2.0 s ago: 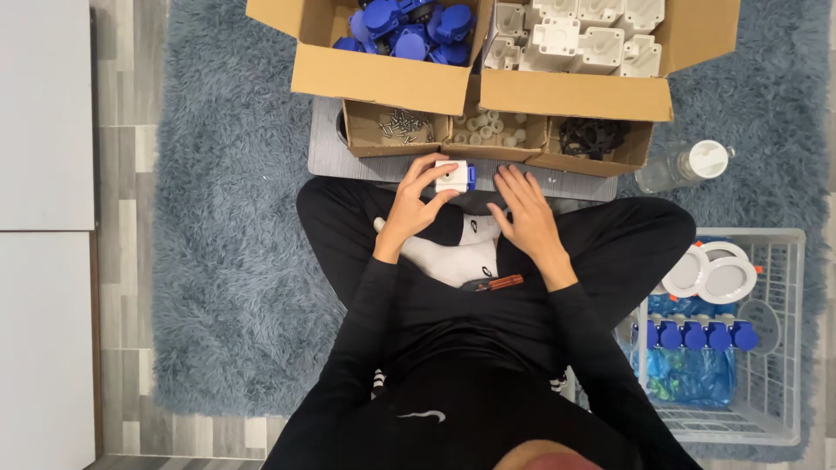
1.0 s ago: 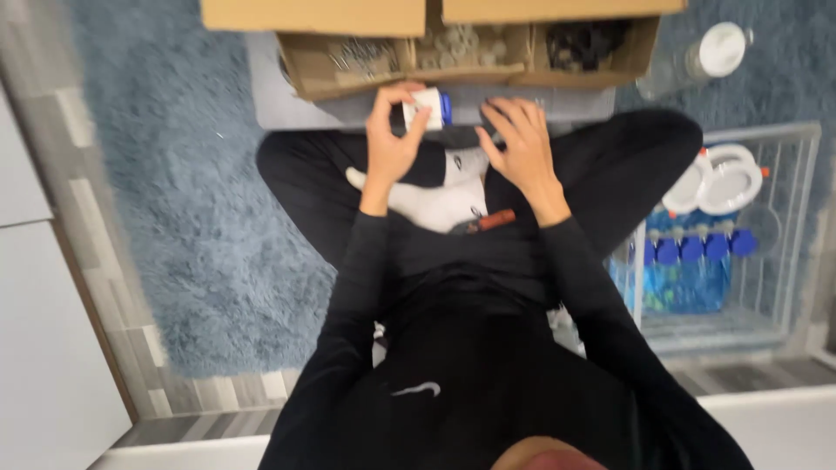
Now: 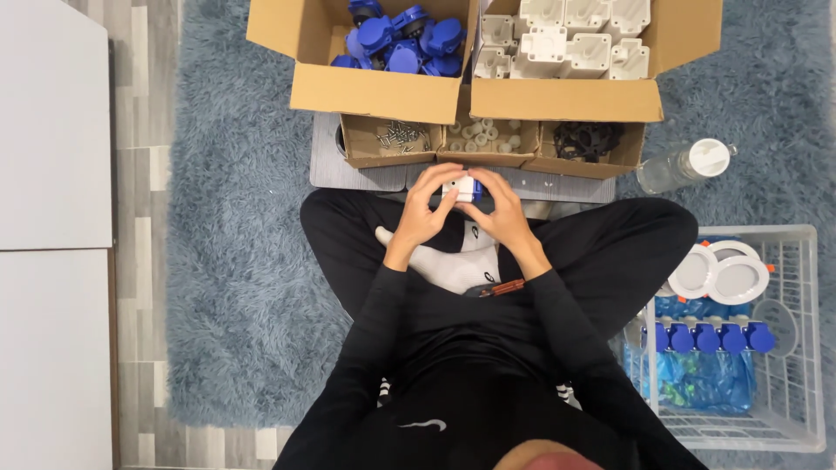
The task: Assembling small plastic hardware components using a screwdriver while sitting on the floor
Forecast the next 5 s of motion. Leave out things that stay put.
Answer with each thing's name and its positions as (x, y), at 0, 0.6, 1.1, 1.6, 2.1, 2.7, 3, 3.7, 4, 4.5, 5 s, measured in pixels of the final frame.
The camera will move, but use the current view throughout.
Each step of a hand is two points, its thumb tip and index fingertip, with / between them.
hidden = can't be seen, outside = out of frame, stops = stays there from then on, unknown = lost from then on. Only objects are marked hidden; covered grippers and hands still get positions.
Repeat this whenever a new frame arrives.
orange-handled screwdriver: (492, 290) (492, 290) (492, 290) (492, 290) (492, 290) (494, 299) (496, 301) (559, 234) (554, 227) stops
left hand: (457, 189)/(465, 173) (459, 191)/(461, 184) (479, 179)/(477, 169) (488, 192)/(484, 182) (479, 196)/(475, 182) (483, 198)/(478, 185) stops
right hand: (458, 203)/(469, 172) (457, 203)/(469, 173) (459, 202)/(472, 173) (461, 202)/(472, 173) (527, 282)/(530, 276) (494, 296)/(502, 282) (503, 306)/(501, 292) (593, 244)/(589, 230) (589, 233)/(585, 220) (593, 225)/(588, 215) (591, 223)/(581, 218)

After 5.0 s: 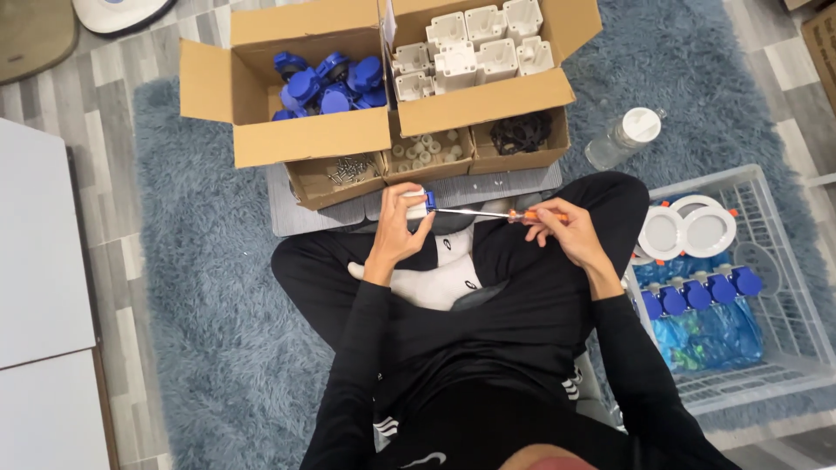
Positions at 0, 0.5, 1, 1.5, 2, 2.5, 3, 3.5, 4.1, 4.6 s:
right hand: (540, 210)/(530, 208) (538, 207)/(527, 212) (540, 202)/(523, 198) (541, 196)/(526, 202) (537, 208)/(535, 201) (537, 215)/(538, 207) (538, 211)/(534, 190) (539, 210)/(538, 203) stops

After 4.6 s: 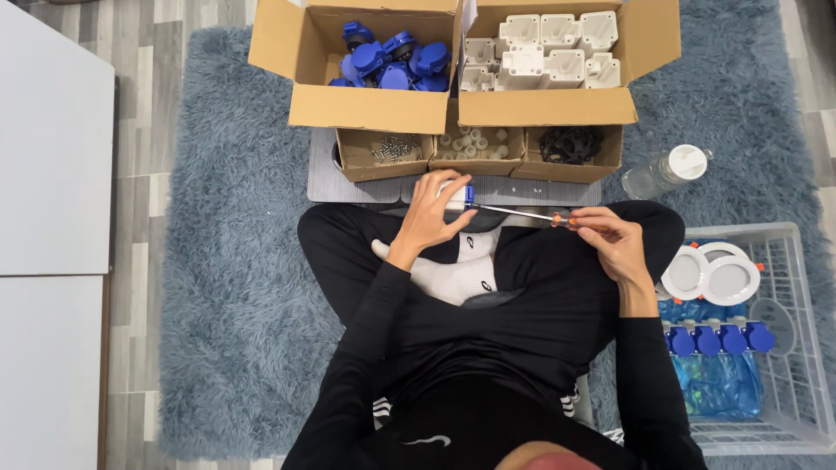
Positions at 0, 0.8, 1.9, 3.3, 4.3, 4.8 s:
left hand: (474, 211)/(470, 178) (418, 160)/(423, 153) (459, 219)/(470, 201) stops
right hand: (578, 229)/(579, 217) (586, 228)/(584, 218) (593, 214)/(585, 209) (568, 227)/(570, 214) (571, 218)/(566, 211) (573, 215)/(567, 211)

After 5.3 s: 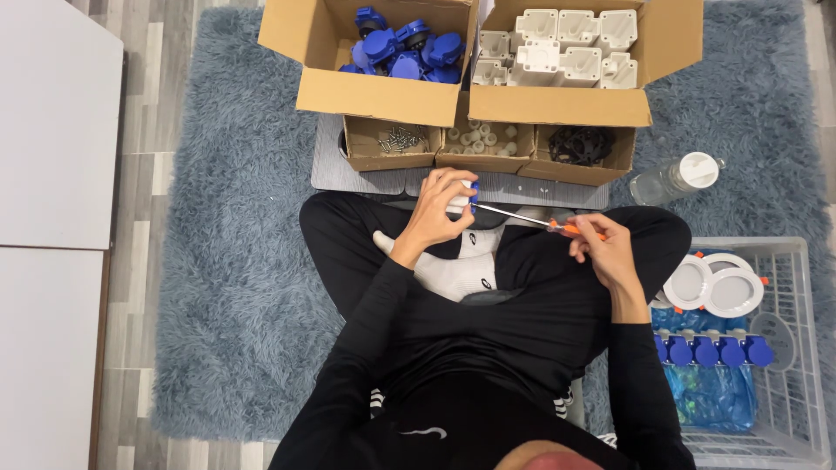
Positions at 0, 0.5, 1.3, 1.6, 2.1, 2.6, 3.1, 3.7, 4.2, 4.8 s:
left hand: (468, 210)/(473, 198) (469, 209)/(472, 197) (471, 210)/(473, 197) (471, 209)/(474, 195) (471, 207)/(475, 193) (475, 206)/(475, 192) (482, 203)/(484, 195) (421, 148)/(410, 143) (469, 209)/(471, 171) (471, 212)/(475, 193)
right hand: (580, 219)/(571, 218) (582, 219)/(571, 218) (580, 220)/(569, 219) (577, 228)/(575, 219) (573, 233)/(579, 219) (587, 220)/(582, 215) stops

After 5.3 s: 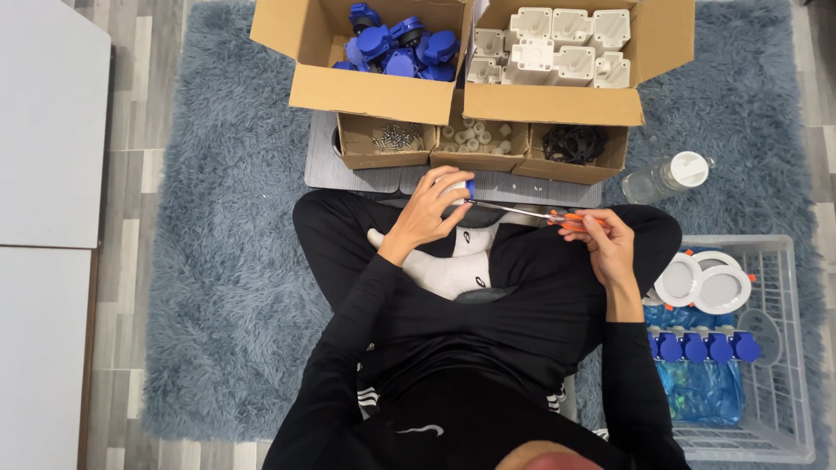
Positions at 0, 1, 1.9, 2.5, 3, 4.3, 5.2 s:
right hand: (588, 217)/(577, 210) (575, 217)/(569, 210) (569, 226)/(578, 204) (568, 224)/(572, 210) (572, 222)/(576, 208) (576, 214)/(571, 208) (576, 210)/(572, 204)

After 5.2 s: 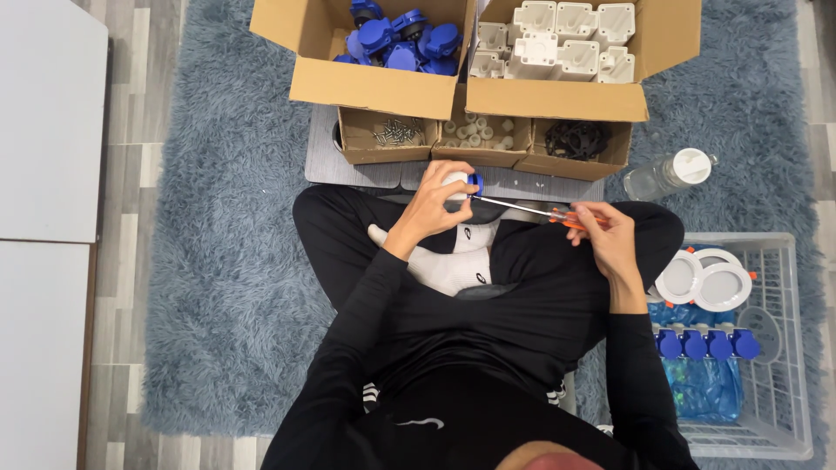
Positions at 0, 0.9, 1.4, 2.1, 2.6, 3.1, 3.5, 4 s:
left hand: (469, 202)/(474, 193) (471, 201)/(476, 192) (470, 201)/(475, 191) (483, 199)/(483, 187) (438, 160)/(433, 150) (466, 196)/(464, 169) (466, 203)/(471, 168) (470, 208)/(472, 193)
right hand: (579, 207)/(574, 201) (586, 204)/(573, 204) (590, 205)/(573, 206) (591, 215)/(589, 207) (593, 215)/(589, 208) (587, 216)/(582, 205) (595, 210)/(587, 202) (590, 214)/(583, 207)

